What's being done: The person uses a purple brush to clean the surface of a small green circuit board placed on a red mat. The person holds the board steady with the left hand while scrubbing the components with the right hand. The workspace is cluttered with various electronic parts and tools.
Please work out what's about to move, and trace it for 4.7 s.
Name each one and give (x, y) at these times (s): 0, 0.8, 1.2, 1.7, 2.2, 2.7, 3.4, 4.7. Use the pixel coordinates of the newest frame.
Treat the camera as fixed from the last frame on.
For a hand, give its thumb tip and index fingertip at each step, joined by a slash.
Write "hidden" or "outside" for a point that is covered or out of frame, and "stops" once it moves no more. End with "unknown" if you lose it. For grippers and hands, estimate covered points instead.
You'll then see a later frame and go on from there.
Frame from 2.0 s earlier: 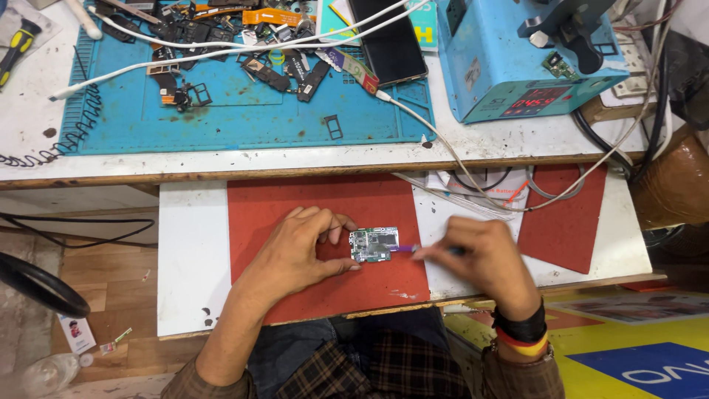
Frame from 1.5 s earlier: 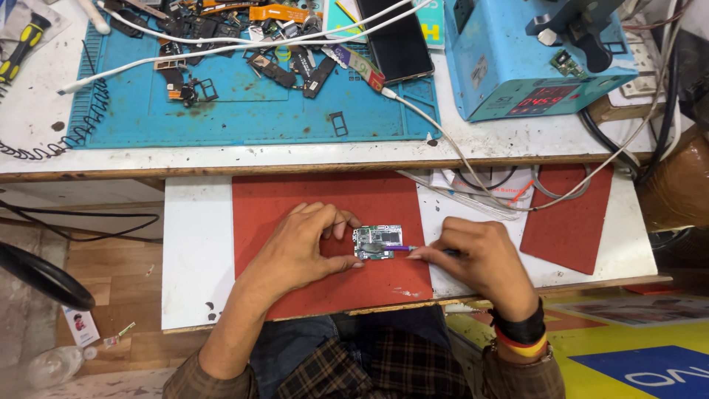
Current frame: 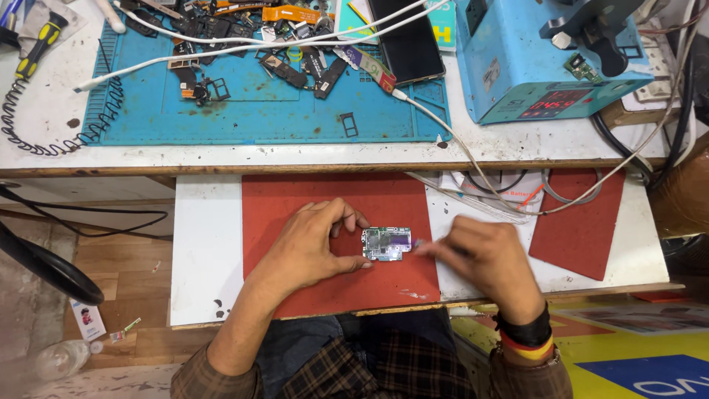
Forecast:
left hand: (369, 268)/(343, 230) (366, 266)/(361, 226) (368, 263)/(353, 225) (368, 262)/(345, 227) stops

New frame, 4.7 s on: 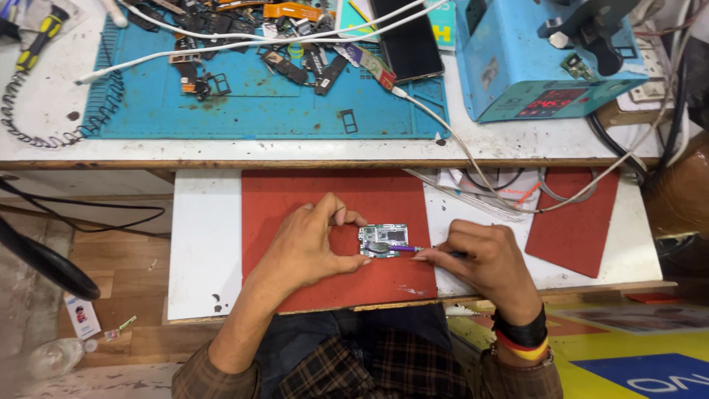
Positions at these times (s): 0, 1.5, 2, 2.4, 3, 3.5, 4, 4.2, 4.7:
purple brush: (414, 249) (429, 244) (430, 237) (427, 243) (413, 254) (423, 244) stops
left hand: (365, 259)/(337, 222) (361, 264)/(334, 228) (364, 262)/(333, 227) (362, 260)/(332, 226) (362, 262)/(333, 226) (364, 263)/(333, 228) (364, 265)/(336, 228) (365, 264)/(342, 226) (414, 165)/(381, 110)
right hand: (422, 259)/(452, 255) (439, 247)/(469, 246) (439, 243)/(470, 246) (432, 249)/(466, 249) (422, 261)/(457, 258) (428, 250)/(457, 251) (425, 254)/(452, 250) (426, 249)/(460, 251) (427, 249)/(459, 249)

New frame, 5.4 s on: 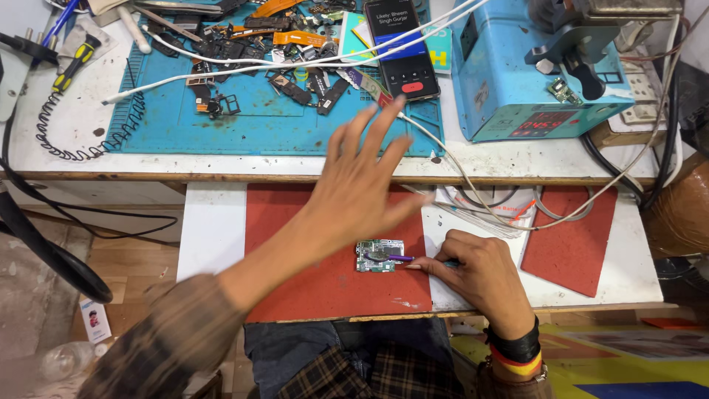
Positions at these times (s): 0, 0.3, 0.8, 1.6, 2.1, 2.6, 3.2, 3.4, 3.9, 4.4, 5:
left hand: (425, 201)/(402, 142) (375, 289)/(368, 230) (429, 152)/(404, 86) (416, 183)/(403, 116) (366, 285)/(368, 231) (366, 285)/(354, 237) (365, 291)/(351, 243) (364, 291)/(352, 241) (365, 292)/(351, 245) stops

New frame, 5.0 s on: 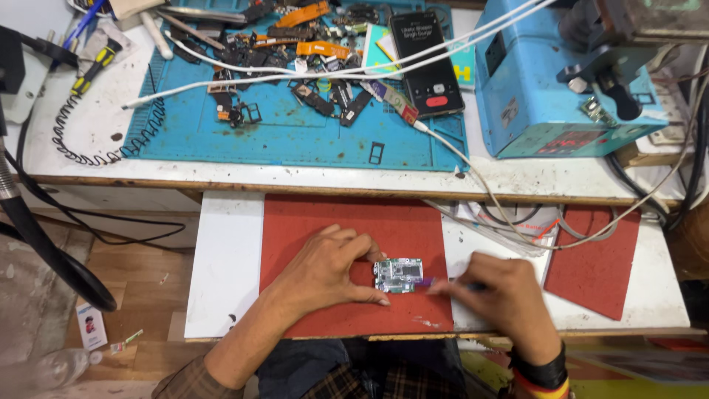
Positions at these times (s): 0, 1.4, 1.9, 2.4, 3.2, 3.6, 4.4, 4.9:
right hand: (435, 289)/(474, 289) (446, 282)/(488, 289) (434, 298)/(472, 297) (439, 293)/(481, 291) (439, 291)/(475, 290) (448, 278)/(478, 281) (440, 295)/(473, 293) (436, 300)/(471, 301)

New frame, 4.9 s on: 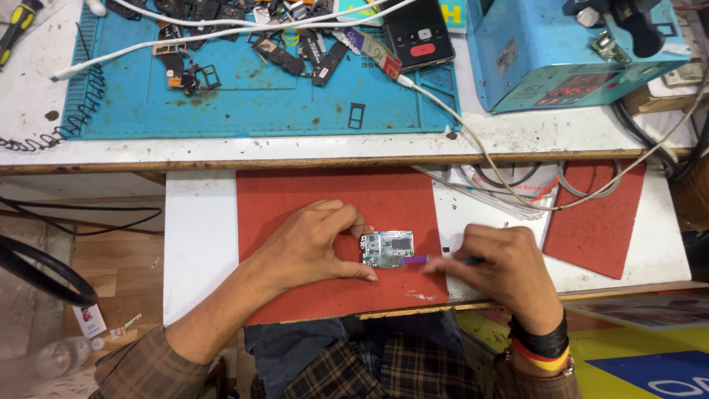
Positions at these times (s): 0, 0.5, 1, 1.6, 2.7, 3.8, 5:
purple brush: (422, 259) (419, 262) (433, 252) (412, 260) (413, 246) (408, 254) (422, 239)
right hand: (430, 269)/(468, 266) (428, 271)/(465, 267) (436, 259)/(477, 258) (424, 268)/(465, 265) (423, 257)/(458, 255) (418, 263)/(457, 262) (431, 247)/(467, 249)

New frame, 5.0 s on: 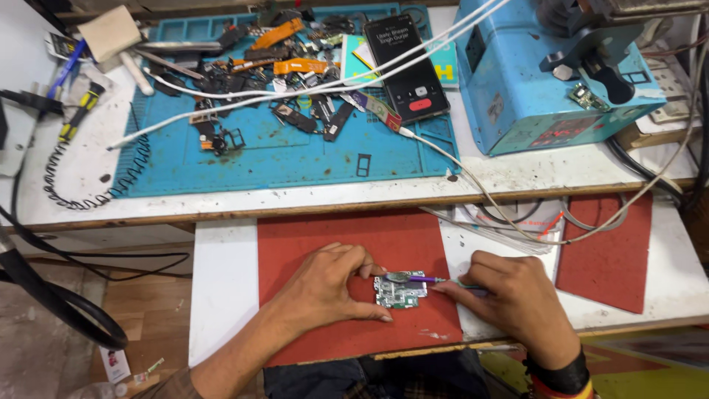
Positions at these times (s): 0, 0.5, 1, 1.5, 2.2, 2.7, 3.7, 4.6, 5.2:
purple brush: (432, 280) (422, 298) (428, 293) (441, 283) (431, 294) (433, 304) (442, 289) (432, 299) (436, 301)
right hand: (441, 288)/(476, 290) (433, 306)/(474, 303) (434, 302)/(470, 297) (448, 292)/(488, 296) (445, 302)/(485, 299) (449, 310)/(481, 305) (453, 300)/(486, 298) (441, 310)/(476, 309) (446, 316)/(478, 310)

